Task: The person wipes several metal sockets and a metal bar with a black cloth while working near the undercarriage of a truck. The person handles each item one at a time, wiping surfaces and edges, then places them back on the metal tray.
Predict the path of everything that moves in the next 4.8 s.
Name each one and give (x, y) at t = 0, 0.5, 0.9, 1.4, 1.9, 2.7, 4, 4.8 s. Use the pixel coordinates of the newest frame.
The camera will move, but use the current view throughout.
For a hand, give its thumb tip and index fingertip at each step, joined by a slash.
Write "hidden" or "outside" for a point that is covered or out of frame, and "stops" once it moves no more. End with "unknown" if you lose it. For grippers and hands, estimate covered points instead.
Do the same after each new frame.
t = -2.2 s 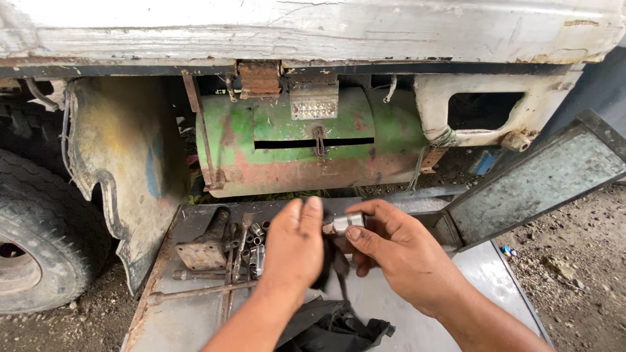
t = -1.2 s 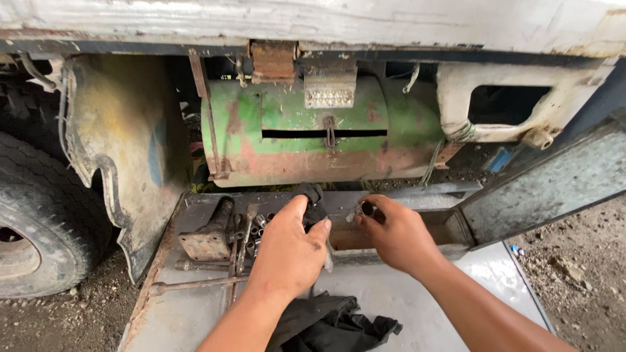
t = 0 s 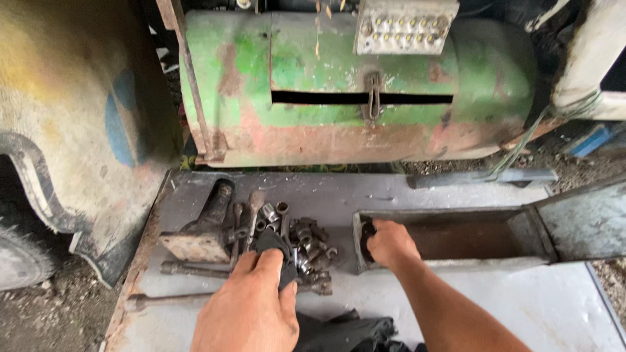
black wiping cloth: (275, 252) (284, 239) (234, 253) (245, 242) (350, 172) outside (420, 293) (468, 338)
long chrome socket: (301, 262) (301, 262) (301, 262) (291, 260) (389, 261) hidden hidden hidden
left hand: (288, 293)/(274, 271) (293, 265)/(277, 246) (239, 234)/(232, 225) (243, 237)/(236, 220) (345, 193)/(346, 165) outside (443, 321)/(418, 320) outside/(444, 323)
right hand: (372, 239)/(374, 225) (377, 239)/(390, 222) (332, 256)/(329, 236) (306, 252)/(312, 246) (384, 185)/(379, 189) (509, 326)/outside (509, 315)/(460, 320) (510, 297)/(487, 332)

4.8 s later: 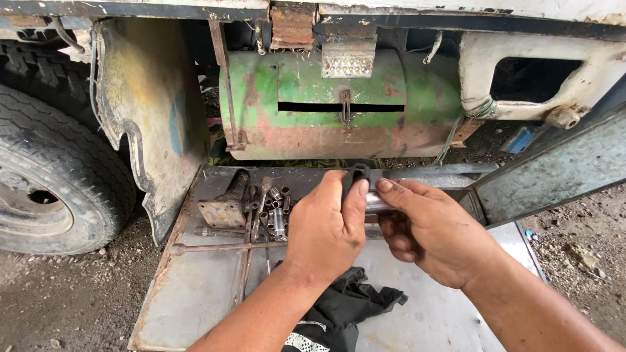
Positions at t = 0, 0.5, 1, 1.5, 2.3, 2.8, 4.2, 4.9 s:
black wiping cloth: (356, 182) (343, 172) (348, 166) (363, 190) (375, 172) (347, 176) (365, 196) (379, 200)
long chrome socket: (377, 200) (372, 203) (401, 178) (391, 190) (396, 197) (379, 196) (410, 177) (416, 174)
left hand: (362, 184)/(351, 183) (347, 179)/(346, 189) (362, 179)/(353, 160) (366, 218)/(367, 195) (390, 201)/(379, 169) (354, 169)/(352, 186) (372, 209)/(376, 196) (384, 205)/(389, 194)
right hand: (387, 184)/(381, 205) (379, 189)/(365, 203) (407, 177)/(398, 168) (400, 183)/(390, 185) (402, 177)/(382, 194) (372, 194)/(368, 203) (413, 174)/(406, 159) (412, 172)/(406, 159)

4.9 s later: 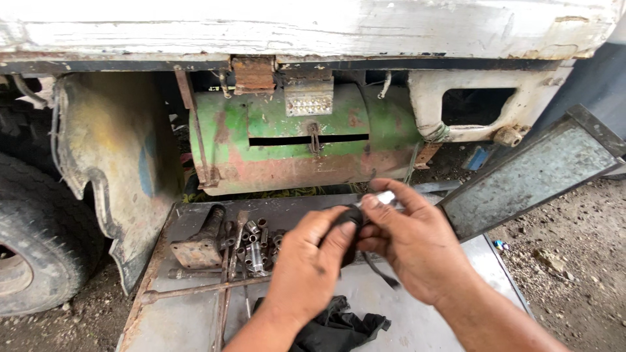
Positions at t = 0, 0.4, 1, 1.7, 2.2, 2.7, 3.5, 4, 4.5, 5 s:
black wiping cloth: (347, 227) (335, 233) (338, 243) (338, 230) (333, 229) (331, 224) (326, 230) (328, 226) (327, 224) (325, 216)
long chrome socket: (378, 200) (367, 208) (364, 209) (365, 213) (363, 202) (369, 203) (359, 210) (363, 215) (363, 211) (365, 199)
left hand: (351, 231)/(356, 221) (342, 224)/(334, 211) (347, 224)/(344, 226) (346, 229)/(349, 217) (334, 221)/(335, 209) (339, 225)/(340, 211) (335, 220)/(338, 214) (339, 225)/(341, 216) (341, 225)/(343, 218) (334, 220)/(335, 191)
right hand: (375, 199)/(370, 186) (369, 205)/(360, 190) (367, 204)/(361, 195) (381, 196)/(374, 216) (369, 201)/(356, 192) (375, 196)/(363, 206) (373, 204)/(360, 193) (375, 193)/(363, 214) (380, 187)/(369, 212) (388, 194)/(370, 193)

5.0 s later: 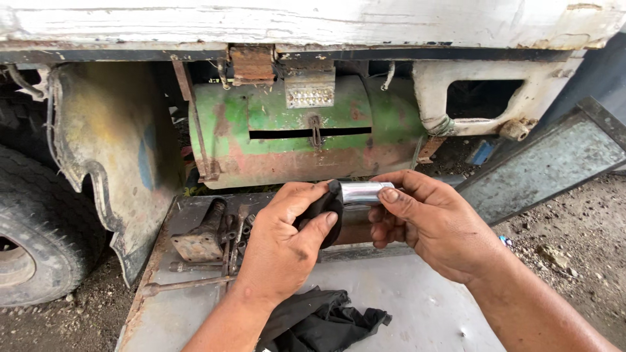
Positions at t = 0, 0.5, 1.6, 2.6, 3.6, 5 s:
black wiping cloth: (325, 210) (323, 219) (322, 221) (318, 222) (316, 220) (321, 226)
long chrome socket: (366, 193) (362, 208) (359, 207) (355, 194) (353, 195) (356, 208)
left hand: (333, 215)/(335, 185) (332, 216)/(330, 205) (327, 212)/(332, 202) (318, 200)/(324, 190) (318, 199)/(322, 191) (325, 212)/(330, 205)
right hand: (390, 188)/(371, 187) (383, 188)/(365, 214) (381, 190)/(363, 217) (373, 202)/(359, 197) (375, 207)/(361, 190) (373, 189)/(355, 219)

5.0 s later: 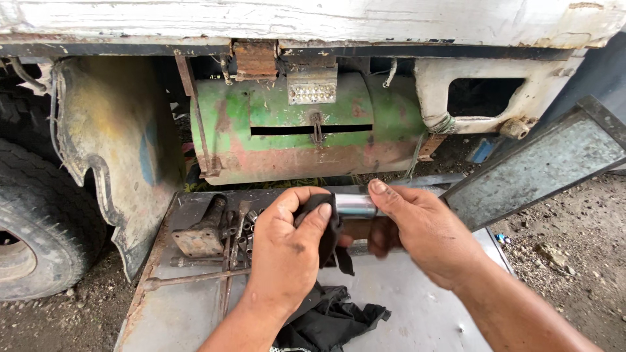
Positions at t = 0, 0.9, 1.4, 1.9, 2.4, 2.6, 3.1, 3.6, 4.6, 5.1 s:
black wiping cloth: (324, 223) (329, 224) (290, 198) (335, 214) (347, 265) (342, 232) (357, 258) (337, 223) (334, 224) (340, 221)
long chrome socket: (358, 205) (360, 205) (422, 179) (400, 190) (353, 238) (382, 195) (385, 210) (378, 201) (371, 209) (369, 238)
left hand: (327, 209)/(332, 202) (331, 210)/(337, 205) (280, 184)/(282, 181) (332, 214)/(327, 195) (316, 203)/(361, 207) (300, 195)/(345, 200) (360, 245)/(359, 220) (338, 222)/(337, 195) (343, 230)/(346, 220) (346, 224)/(340, 219)
right hand: (375, 186)/(357, 216) (374, 190)/(362, 211) (441, 169)/(426, 161) (408, 184)/(399, 172) (353, 218)/(351, 198) (365, 209)/(368, 181) (400, 186)/(386, 177) (392, 205)/(376, 187) (389, 189)/(374, 192) (364, 204)/(353, 211)

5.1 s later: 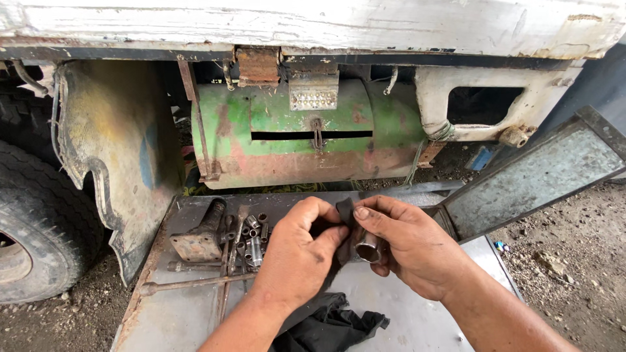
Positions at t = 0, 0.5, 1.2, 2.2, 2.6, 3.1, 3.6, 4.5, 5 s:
black wiping cloth: (339, 227) (345, 214) (360, 255) (348, 219) (335, 233) (326, 244) (320, 243) (322, 250) (326, 229)
long chrome socket: (369, 244) (397, 227) (403, 230) (386, 211) (375, 229) (372, 232) (381, 218) (365, 218) (364, 213)
left hand: (346, 230)/(340, 224) (331, 242)/(331, 235) (367, 266)/(369, 259) (359, 227)/(349, 190) (357, 226)/(350, 213) (336, 220)/(342, 216) (338, 219)/(333, 220) (344, 225)/(338, 232) (342, 224)/(342, 218)
right hand: (363, 209)/(353, 216) (391, 195)/(388, 198) (394, 195)/(390, 195) (371, 214)/(367, 201) (362, 230)/(354, 217) (373, 205)/(364, 205) (392, 201)/(375, 201) (380, 213)/(366, 206) (383, 196)/(367, 204)

